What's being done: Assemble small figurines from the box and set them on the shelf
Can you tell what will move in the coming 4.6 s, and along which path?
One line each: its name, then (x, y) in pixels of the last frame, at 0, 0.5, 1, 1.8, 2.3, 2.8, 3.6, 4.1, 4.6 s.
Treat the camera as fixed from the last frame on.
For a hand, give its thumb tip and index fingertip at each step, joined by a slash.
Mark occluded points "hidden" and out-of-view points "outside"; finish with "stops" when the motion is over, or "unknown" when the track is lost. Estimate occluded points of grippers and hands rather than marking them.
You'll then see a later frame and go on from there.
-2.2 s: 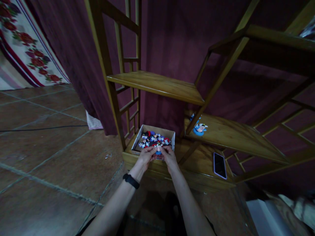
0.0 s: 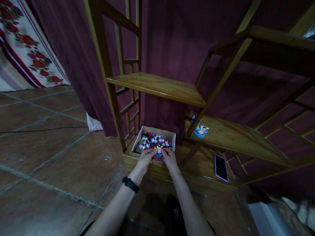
small white and blue figurine: (159, 152) (157, 154) (157, 198) (156, 220) (155, 221) (154, 214) (156, 212) (156, 211) (157, 209)
left hand: (160, 149)/(159, 152) (157, 152)/(157, 154) (157, 196)/(157, 196) (155, 229)/(156, 219) (154, 225)/(155, 216) (153, 215)/(152, 211) (155, 215)/(154, 208) (154, 213)/(151, 212) (154, 213)/(152, 211)
right hand: (161, 150)/(160, 151) (159, 151)/(159, 152) (163, 192)/(160, 191) (163, 226)/(159, 216) (159, 227)/(159, 217) (157, 225)/(159, 213) (161, 222)/(160, 210) (162, 220)/(161, 208) (161, 216)/(160, 207)

